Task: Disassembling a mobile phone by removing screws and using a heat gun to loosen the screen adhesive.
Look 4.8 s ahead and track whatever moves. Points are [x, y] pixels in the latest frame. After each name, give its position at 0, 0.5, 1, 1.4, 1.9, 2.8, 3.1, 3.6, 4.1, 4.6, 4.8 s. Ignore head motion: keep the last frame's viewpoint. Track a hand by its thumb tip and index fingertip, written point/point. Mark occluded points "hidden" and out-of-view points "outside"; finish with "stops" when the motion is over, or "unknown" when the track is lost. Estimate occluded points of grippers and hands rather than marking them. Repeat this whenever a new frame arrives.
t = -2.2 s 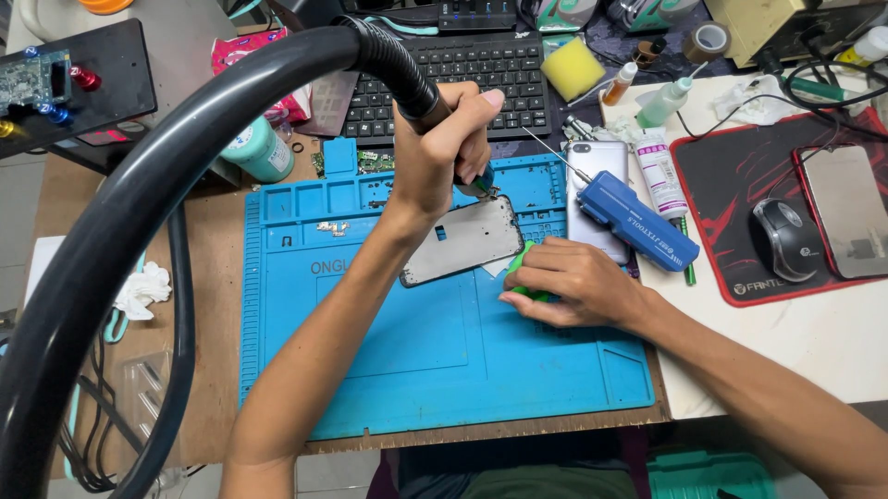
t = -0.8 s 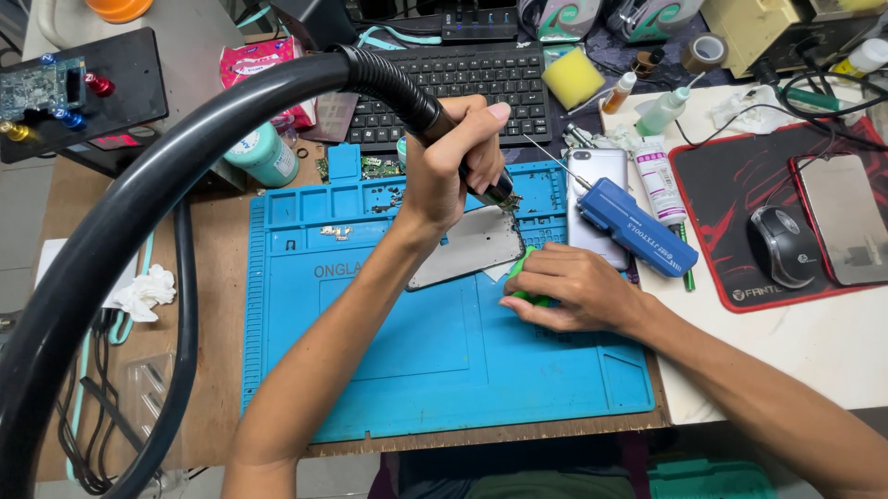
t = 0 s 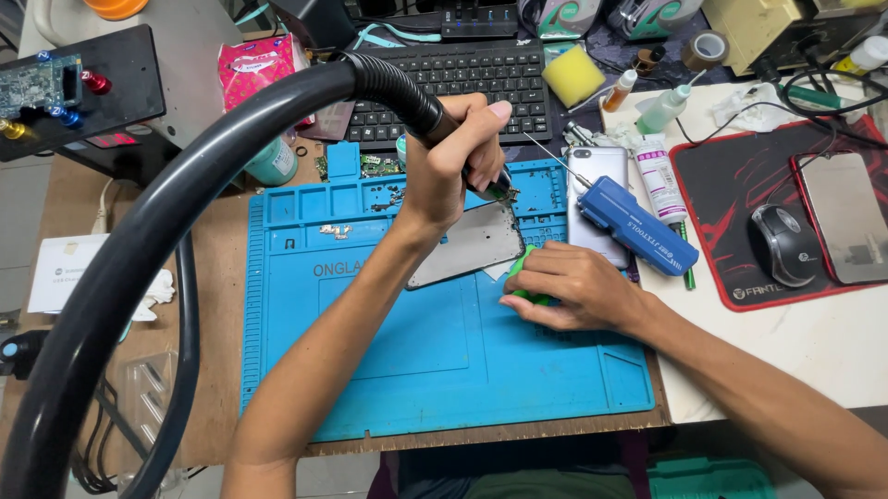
left hand: [507, 106]/[480, 165] [510, 109]/[467, 165] [513, 110]/[468, 163] [515, 112]/[468, 163] [511, 111]/[471, 166] [522, 118]/[486, 173] [518, 115]/[485, 172] [512, 108]/[479, 167] stops

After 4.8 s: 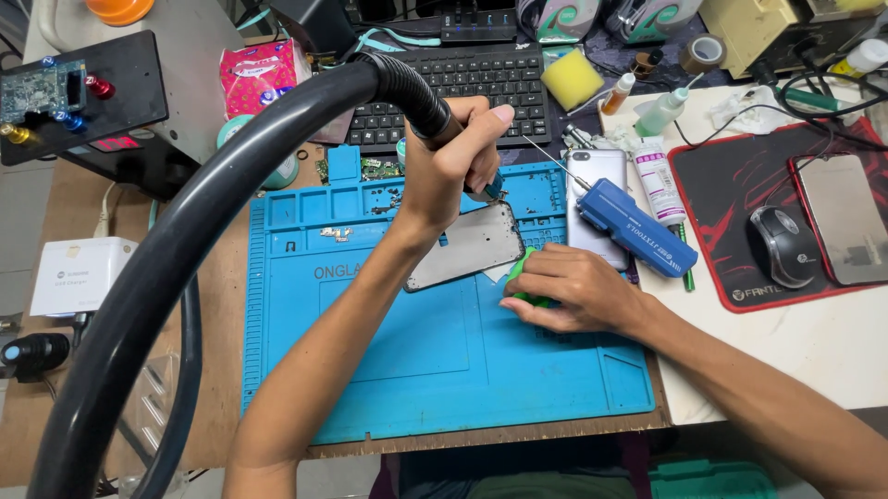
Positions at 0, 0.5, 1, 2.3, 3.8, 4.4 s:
black heat gun with hose: [452, 140] [458, 145] [462, 148] [452, 142] [457, 145] [434, 141]
left hand: [511, 112]/[476, 170] [513, 115]/[481, 172] [516, 117]/[483, 175] [508, 108]/[477, 171] [510, 115]/[473, 170] [437, 81]/[454, 145]

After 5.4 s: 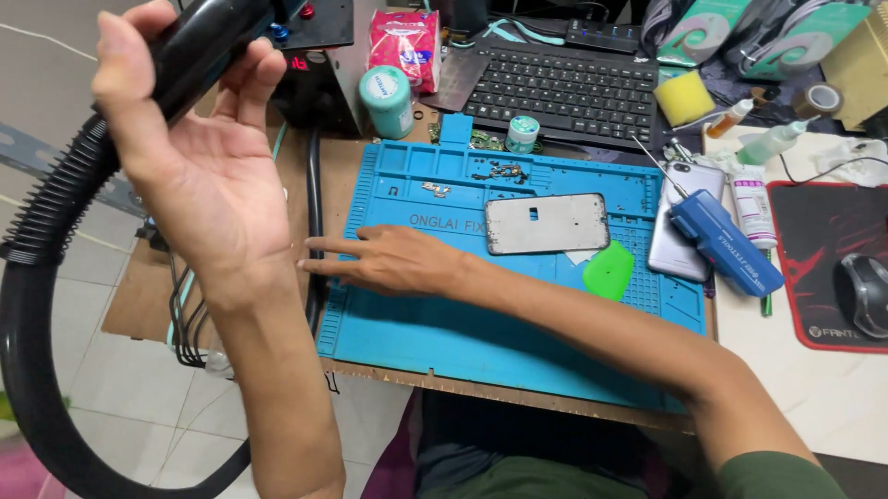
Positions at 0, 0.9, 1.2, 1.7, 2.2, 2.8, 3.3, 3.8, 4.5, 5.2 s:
black heat gun with hose: [194, 49] [149, 65] [184, 57] [212, 45] [237, 63] stops
phone frame with silver plate: [547, 223] [547, 223] [547, 223] [547, 223] [547, 223] [545, 234] [592, 193] [612, 155] [539, 144] [529, 111]
blue rotary tool with metal rod: [724, 243] [724, 243] [724, 243] [724, 243] [724, 243] [724, 243] [724, 243] [724, 243] [709, 227] [687, 228]
left hand: [114, 39]/[173, 24] [125, 91]/[147, 66] [161, 81]/[184, 63] [193, 79]/[231, 70] [197, 109]/[254, 99] [397, 92]/[409, 111] [600, 160]/[581, 90] [631, 147]/[654, 85] [515, 95]/[552, 93] [487, 78]/[542, 59]
right hand: [343, 276]/[303, 266] [376, 268]/[403, 243] [383, 268]/[405, 246] [395, 270]/[393, 247] [421, 287]/[424, 261] [521, 260]/[509, 209] [571, 198]/[604, 110] [652, 163]/[680, 110] [675, 233]/[706, 193] [655, 248]/[673, 188]

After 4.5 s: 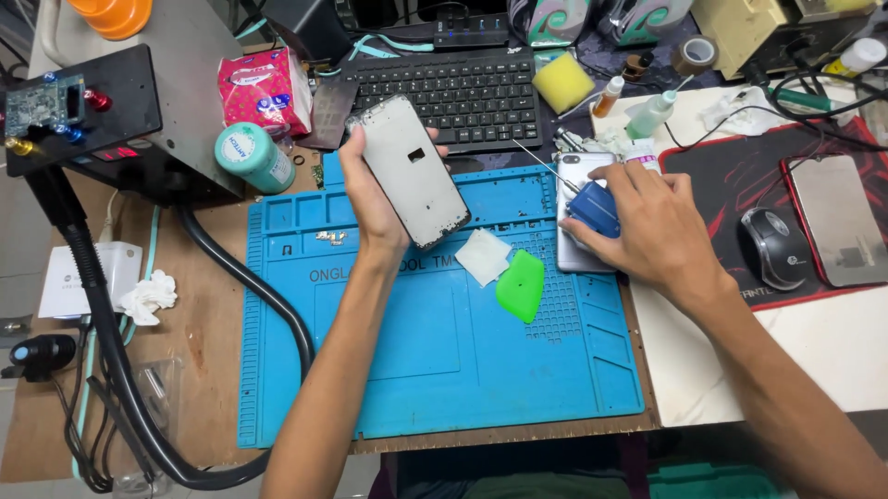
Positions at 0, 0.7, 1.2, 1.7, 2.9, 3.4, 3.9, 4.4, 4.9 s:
phone frame with silver plate: [409, 171] [379, 145] [387, 150] [407, 140] [411, 140] [411, 140] [401, 138] [394, 139] [387, 138]
blue rotary tool with metal rod: [605, 212] [577, 224] [577, 230] [570, 234] [574, 231] [571, 233] stops
left hand: [362, 130]/[408, 115] [315, 127]/[377, 88] [342, 140]/[399, 106] [373, 125]/[420, 99] [367, 127]/[429, 101] [372, 130]/[428, 103] [362, 135]/[418, 102] [354, 139]/[410, 103] [348, 143]/[389, 98]
right hand: [574, 225]/[595, 178] [553, 249]/[554, 186] [556, 249]/[552, 193] [551, 256]/[547, 203] [555, 254]/[551, 200] [552, 258]/[550, 203] stops

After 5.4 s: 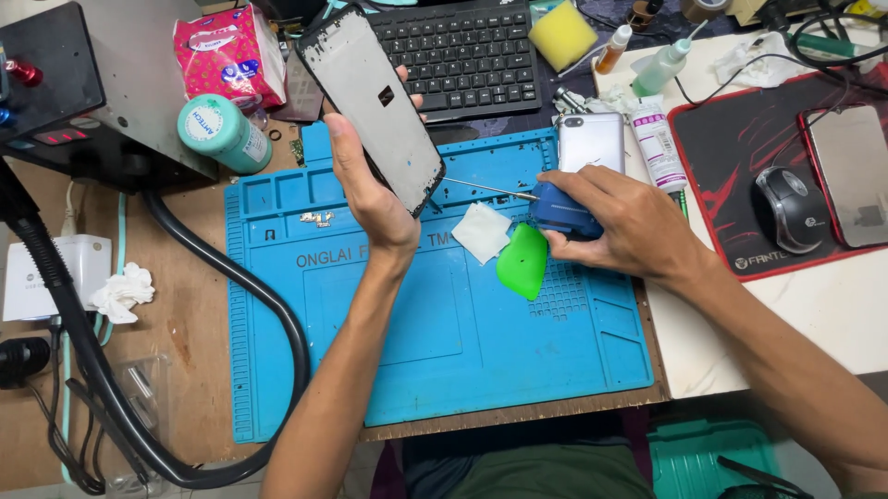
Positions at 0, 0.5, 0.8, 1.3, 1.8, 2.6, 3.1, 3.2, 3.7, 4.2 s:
phone frame with silver plate: [372, 111] [396, 119] [414, 119] [427, 114] stops
blue rotary tool with metal rod: [569, 211] [599, 190] [606, 191] stops
left hand: [335, 123]/[365, 66] [345, 112]/[407, 71] [377, 109]/[420, 73] [396, 108]/[439, 83] stops
right hand: [545, 237]/[543, 178] [576, 214]/[576, 156] [587, 213]/[584, 160] [589, 212]/[577, 165] stops

